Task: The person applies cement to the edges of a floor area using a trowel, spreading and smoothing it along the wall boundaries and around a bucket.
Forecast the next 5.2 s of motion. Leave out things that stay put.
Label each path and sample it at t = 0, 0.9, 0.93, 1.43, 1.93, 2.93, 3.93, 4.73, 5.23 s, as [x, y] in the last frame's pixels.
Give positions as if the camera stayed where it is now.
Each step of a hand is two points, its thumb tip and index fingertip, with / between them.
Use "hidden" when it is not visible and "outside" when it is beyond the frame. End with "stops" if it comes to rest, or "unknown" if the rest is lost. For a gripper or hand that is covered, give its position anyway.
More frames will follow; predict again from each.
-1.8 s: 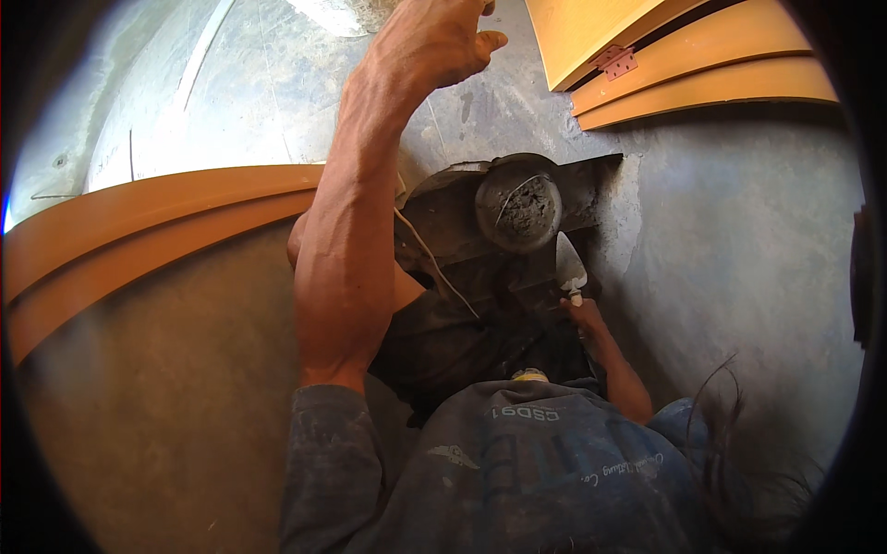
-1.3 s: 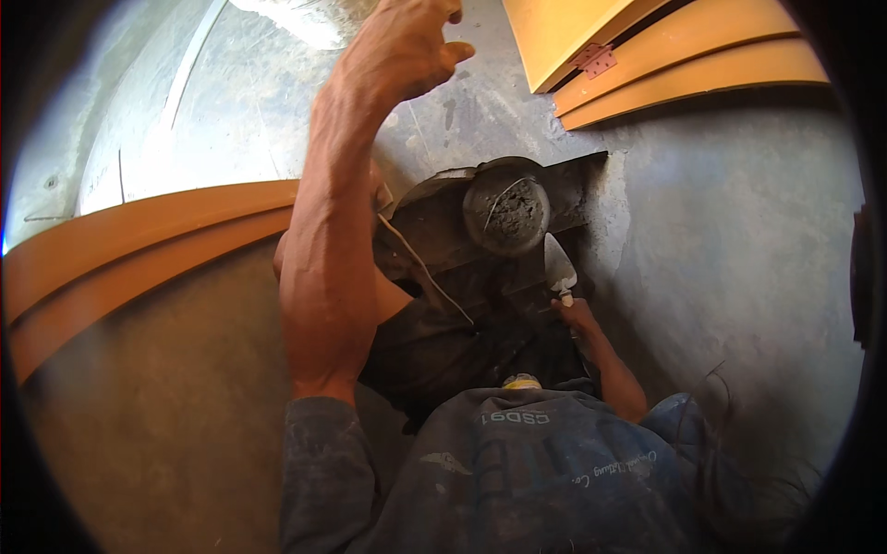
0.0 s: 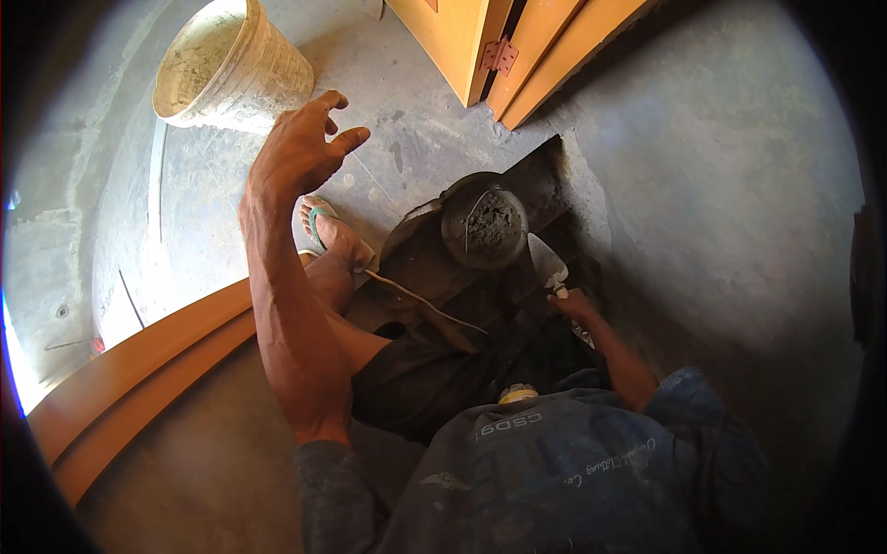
pointed metal trowel: [549, 267] [546, 269] [547, 268] [535, 263] [562, 292] [565, 289] [577, 284] [576, 273] [573, 275]
left hand: [363, 133]/[340, 107] [359, 133]/[337, 107] [359, 134]/[337, 107] [349, 138]/[334, 108] [378, 135]/[367, 105] [377, 135]/[363, 103] [451, 194]/[441, 165] [498, 261]/[495, 254] [499, 257]/[495, 251]
right hand: [548, 298]/[560, 304] [546, 299]/[556, 306] [546, 298]/[557, 305] [537, 297]/[549, 303] [550, 316]/[554, 325] [553, 315]/[562, 320] [564, 311]/[576, 318] [567, 304]/[584, 306] [565, 305]/[582, 309]

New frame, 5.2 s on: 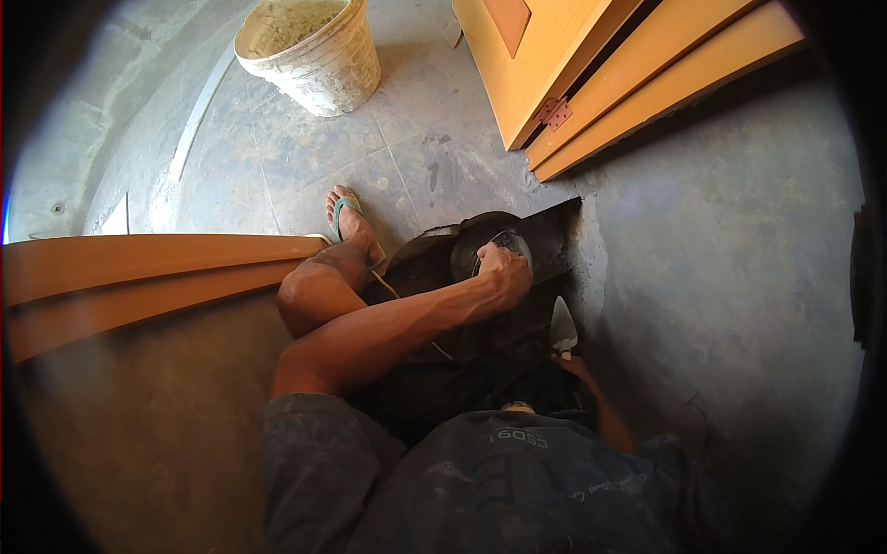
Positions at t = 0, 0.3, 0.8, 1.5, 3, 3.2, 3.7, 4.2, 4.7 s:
pointed metal trowel: [563, 330] [564, 329] [566, 328] [569, 330] [585, 322] stops
left hand: [512, 287]/[509, 281] [510, 292]/[509, 284] [515, 311]/[514, 300] [517, 321]/[518, 308] [570, 258]/[574, 237] [572, 264]/[575, 241] [590, 273]/[591, 237] [577, 267]/[579, 233] [567, 283]/[566, 273]
right hand: [549, 356]/[563, 364] [551, 355]/[564, 364] [553, 355]/[566, 363] [555, 355]/[569, 363] [575, 344]/[588, 355] stops

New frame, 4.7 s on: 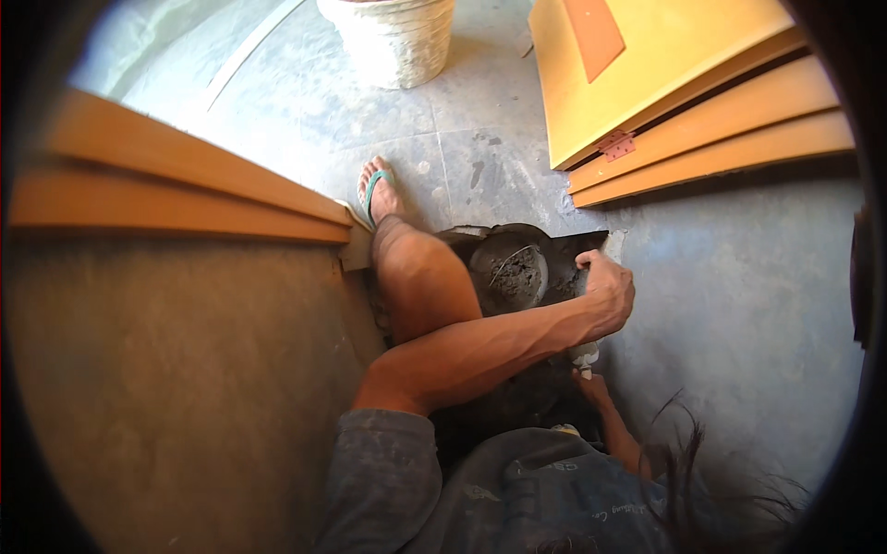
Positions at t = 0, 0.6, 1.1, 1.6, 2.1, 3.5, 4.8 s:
left hand: [602, 302]/[599, 293] [561, 320]/[562, 307] [550, 347]/[548, 339] [537, 359]/[538, 351] [533, 358]/[538, 347] [544, 354]/[545, 346] [548, 352]/[548, 340]
right hand: [573, 370]/[580, 384] [562, 366]/[569, 380] [562, 366]/[567, 380] stops

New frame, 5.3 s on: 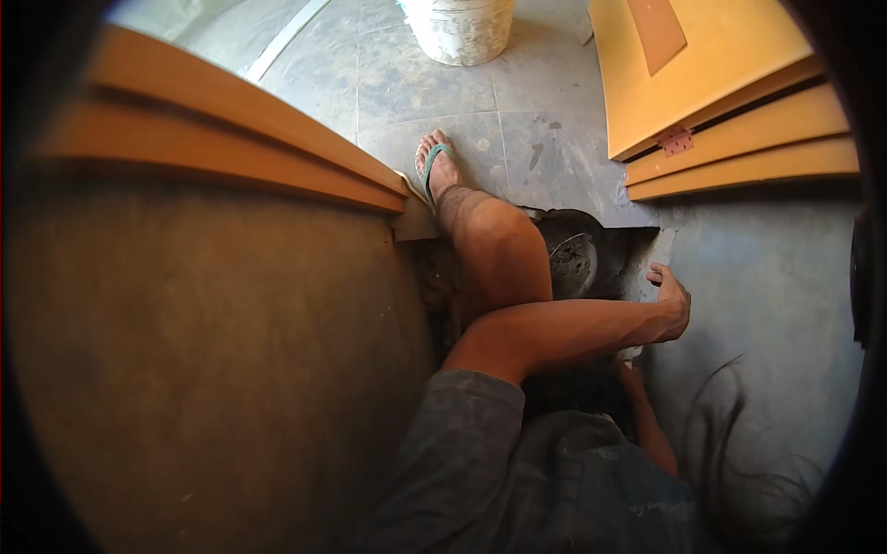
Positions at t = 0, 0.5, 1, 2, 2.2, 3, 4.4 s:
pointed metal trowel: [629, 353] [627, 343] [627, 350] [620, 331] [624, 334] [620, 335] [613, 334]
left hand: [648, 319]/[653, 300] [637, 311]/[640, 292] [636, 316]/[639, 300] [610, 330]/[609, 318] [609, 334]/[606, 323] [595, 341]/[594, 332] [581, 349]/[582, 337]
right hand: [615, 355]/[615, 373] [618, 346]/[613, 364] [614, 350]/[609, 366] [607, 350]/[603, 366] [607, 351]/[603, 367] [603, 352]/[598, 367] [599, 351]/[594, 367]

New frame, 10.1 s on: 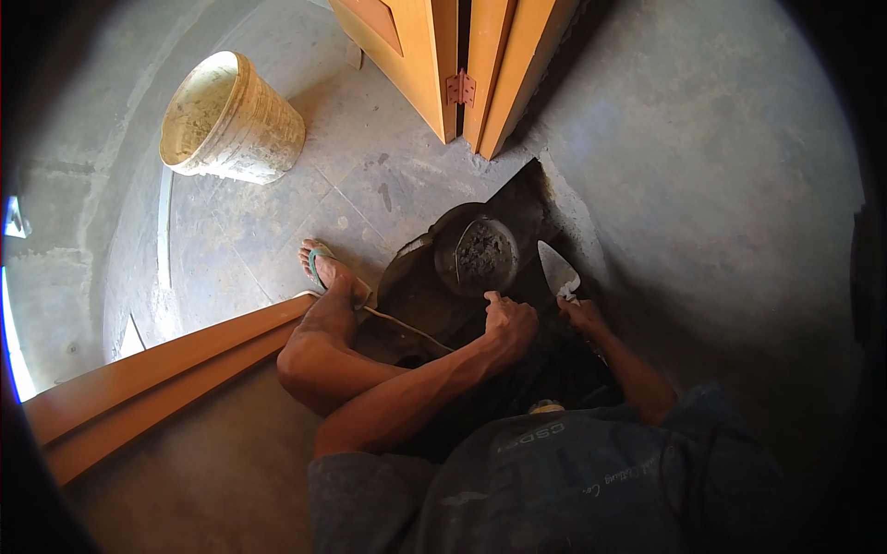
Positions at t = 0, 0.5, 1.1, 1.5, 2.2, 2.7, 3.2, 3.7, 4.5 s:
pointed metal trowel: [559, 273] [556, 271] [555, 270] [552, 270] [545, 270] [521, 255] [494, 250] [510, 238] [490, 272]
left hand: [517, 332]/[516, 323] [514, 333]/[514, 325] [515, 334]/[514, 325] [510, 345]/[508, 331] [514, 346]/[511, 336] [509, 347]/[510, 323] [507, 363]/[501, 314] [505, 357]/[498, 307] [504, 356]/[493, 308]
right hand: [559, 299]/[565, 316] [559, 298]/[565, 314] [563, 289]/[564, 315] [559, 291]/[562, 312] [556, 289]/[559, 309] [533, 276]/[547, 279] [496, 263]/[510, 263] [509, 256]/[521, 260] [498, 282]/[511, 285]

